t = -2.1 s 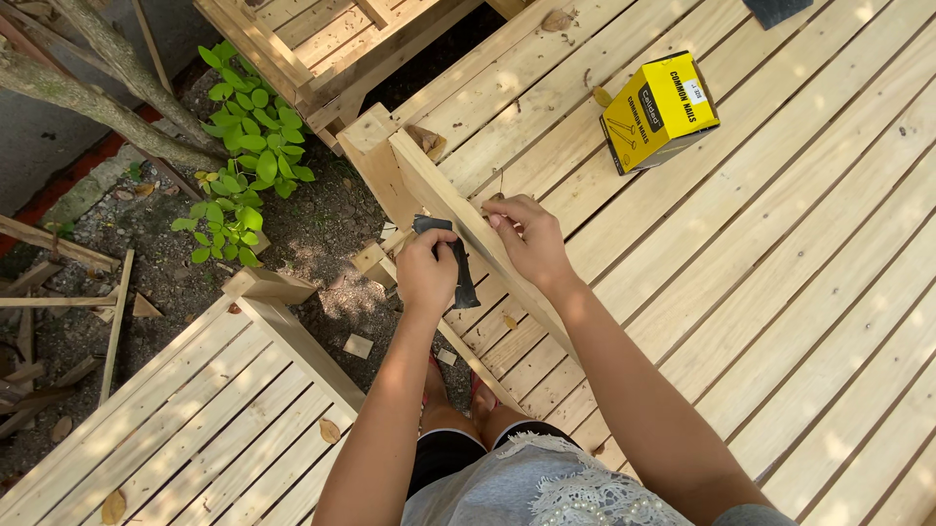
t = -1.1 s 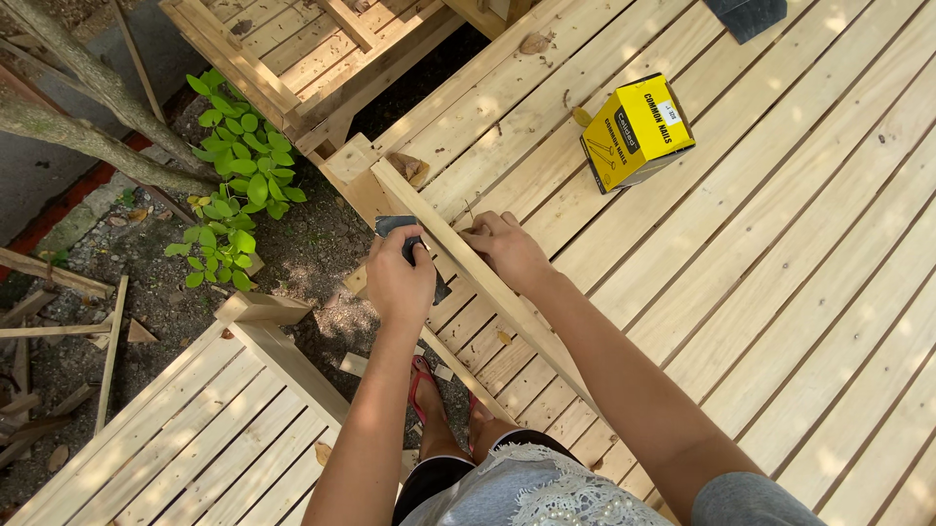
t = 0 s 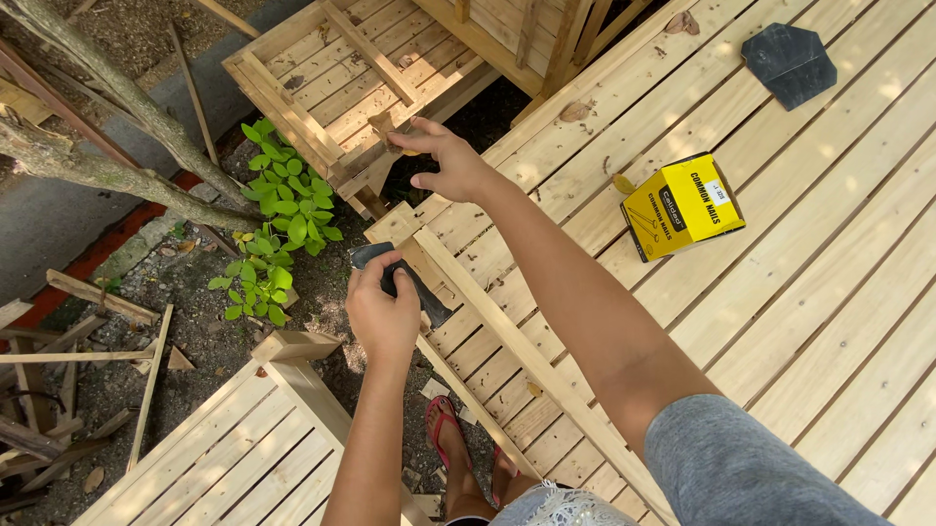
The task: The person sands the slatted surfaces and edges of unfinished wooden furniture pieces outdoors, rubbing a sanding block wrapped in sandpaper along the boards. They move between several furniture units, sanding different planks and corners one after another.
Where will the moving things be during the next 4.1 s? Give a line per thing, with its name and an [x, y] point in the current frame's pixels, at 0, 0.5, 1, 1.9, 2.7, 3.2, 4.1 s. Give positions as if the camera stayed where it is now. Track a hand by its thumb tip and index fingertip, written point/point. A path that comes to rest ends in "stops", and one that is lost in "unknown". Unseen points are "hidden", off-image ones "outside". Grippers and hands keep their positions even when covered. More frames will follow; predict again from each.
folded black sandpaper with tan backing: [398, 281] [411, 252] [412, 251] [473, 235] [517, 242] [616, 231] [714, 236]
yellow box of common nails: [682, 206] [682, 206] [682, 206] [682, 206] [682, 206] [698, 220] [839, 271]
left hand: [397, 272]/[396, 255] [426, 254]/[429, 238] [421, 253]/[426, 234] [487, 249]/[491, 218] [544, 265]/[511, 211] [646, 274]/[643, 216] [588, 276]/[584, 231]
right hand: [417, 173]/[397, 135] [500, 228]/[506, 188] [460, 259]/[457, 223] [513, 312]/[510, 259] [535, 322]/[527, 283] [636, 255]/[695, 235] [707, 249]/[735, 221]

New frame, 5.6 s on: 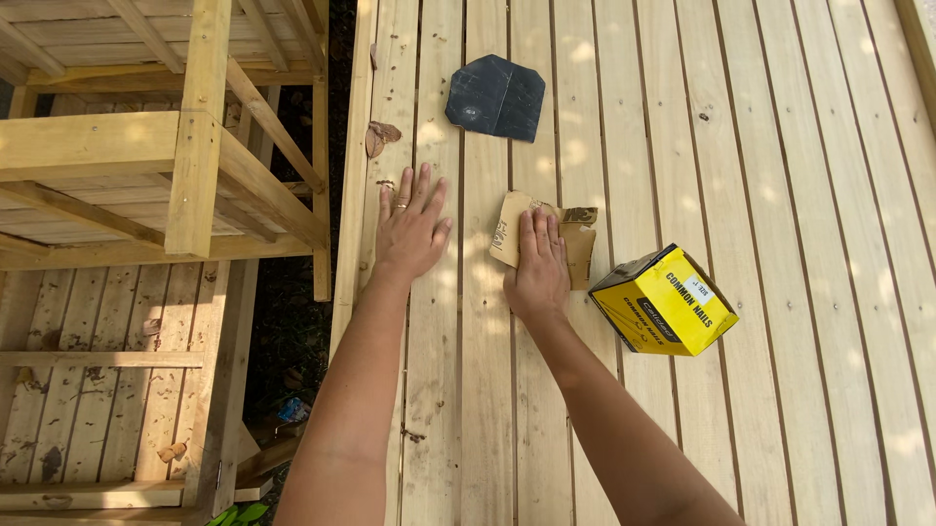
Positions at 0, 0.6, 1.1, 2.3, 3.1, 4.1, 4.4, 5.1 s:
folded black sandpaper with tan backing: [544, 238] [542, 241] [524, 230] [465, 264] [465, 267] [474, 272] [471, 273] [508, 272]
left hand: [447, 218]/[435, 177] [423, 186]/[389, 153] [396, 289]/[380, 252] [398, 373]/[367, 335] [409, 346]/[377, 312] [426, 338]/[415, 302] [432, 333]/[395, 298] [463, 365]/[456, 326]
right hand: [519, 264]/[530, 209] [518, 265]/[526, 213] [497, 249]/[493, 204] [445, 288]/[432, 253] [449, 288]/[436, 259] [461, 299]/[445, 262] [460, 303]/[443, 263] [503, 300]/[482, 247]

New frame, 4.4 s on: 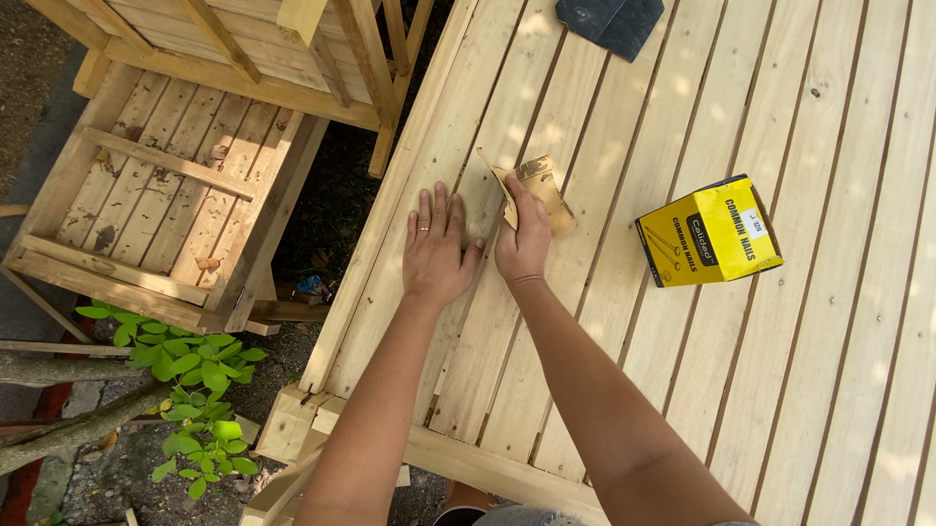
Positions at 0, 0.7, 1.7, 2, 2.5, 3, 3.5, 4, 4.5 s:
folded black sandpaper with tan backing: [532, 191] [568, 201] [508, 196] [508, 181] [512, 190] [426, 223] [340, 250] [322, 293] [322, 307]
left hand: [473, 241]/[450, 199] [494, 277]/[499, 242] [492, 225]/[462, 197] [493, 215]/[504, 204] [448, 309]/[393, 282] [366, 316]/[350, 279] [262, 352]/[252, 323] [262, 353]/[262, 333] [267, 348]/[273, 324]
right hand: [511, 218]/[509, 173] [553, 228]/[553, 167] [497, 224]/[517, 171] [491, 229]/[513, 167] [495, 209]/[504, 158] [418, 249]/[408, 210] [363, 274]/[351, 259] [327, 329]/[300, 309] [322, 338]/[305, 323]

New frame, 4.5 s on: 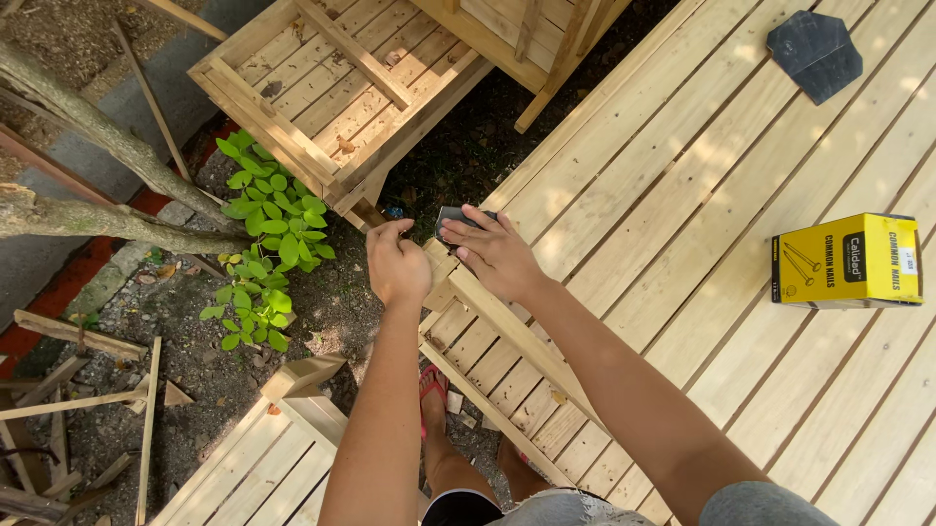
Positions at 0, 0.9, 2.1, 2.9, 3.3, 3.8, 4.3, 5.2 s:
folded black sandpaper with tan backing: [465, 226] [456, 284] [514, 314] [474, 302] [484, 302] [510, 302] [538, 351] [531, 325]
left hand: [401, 242]/[410, 225] [395, 225]/[433, 214] [415, 222]/[449, 211] [401, 230]/[438, 219] [397, 218]/[421, 211] [466, 248]/[471, 241] [465, 254]/[467, 244] [471, 255]/[466, 254]
right hand: [456, 252]/[441, 234] [424, 306]/[416, 270] [481, 333]/[483, 295] [438, 318]/[437, 281] [458, 333]/[454, 296] [480, 331]/[484, 290] [497, 363]/[488, 321] [512, 361]/[494, 316]

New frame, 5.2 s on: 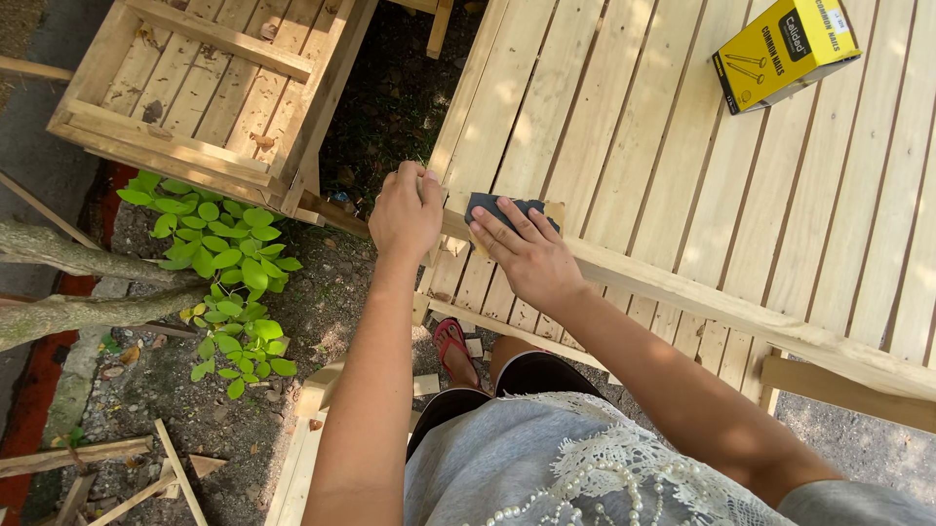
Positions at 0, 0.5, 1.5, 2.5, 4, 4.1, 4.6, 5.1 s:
folded black sandpaper with tan backing: [512, 218] [476, 191] [468, 195] [509, 224] [639, 307] [731, 332] [787, 351] [714, 337]
left hand: [430, 175]/[423, 179] [426, 172]/[420, 174] [418, 163]/[419, 154] [411, 165]/[412, 160] [525, 198]/[519, 177] [523, 205]/[517, 182] [618, 238]/[610, 205] [603, 233]/[614, 205]
right hand: [508, 258]/[475, 224] [474, 236]/[460, 193] [464, 235]/[446, 197] [507, 248]/[502, 208] [604, 324]/[606, 288] [684, 331]/[694, 294] [747, 342]/[760, 313] [671, 336]/[685, 303]

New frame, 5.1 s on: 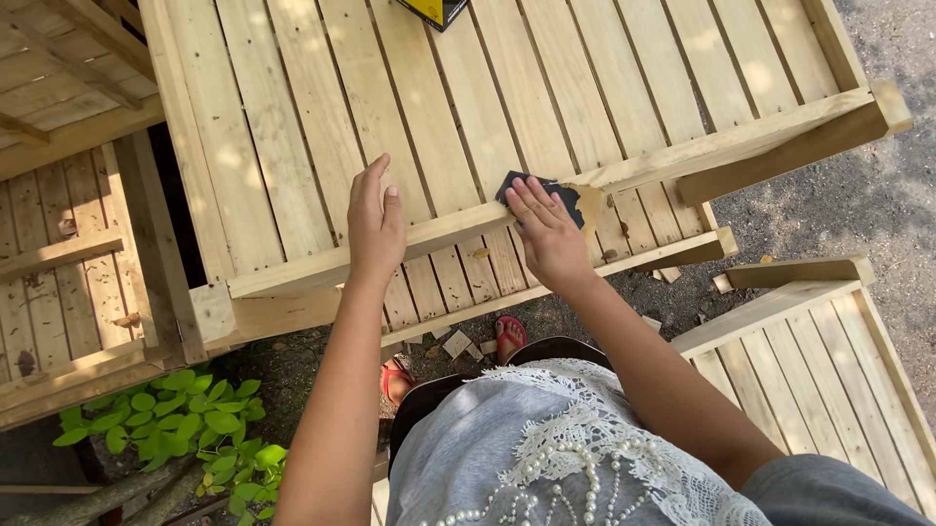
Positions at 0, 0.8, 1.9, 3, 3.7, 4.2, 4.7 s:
folded black sandpaper with tan backing: [550, 202] [410, 240] [432, 249] [386, 256] [348, 255] [319, 247] [322, 246]
left hand: [391, 186]/[385, 156] [331, 214]/[324, 187] [318, 232]/[313, 211] [243, 236]/[237, 206] [221, 231]/[230, 198] [223, 227]/[233, 195] [228, 223]/[239, 198]
right hand: [520, 226]/[508, 192] [383, 276]/[365, 240] [410, 270]/[384, 242] [364, 279]/[327, 252] [330, 287]/[288, 256] [311, 290]/[272, 258] [312, 293]/[269, 266]

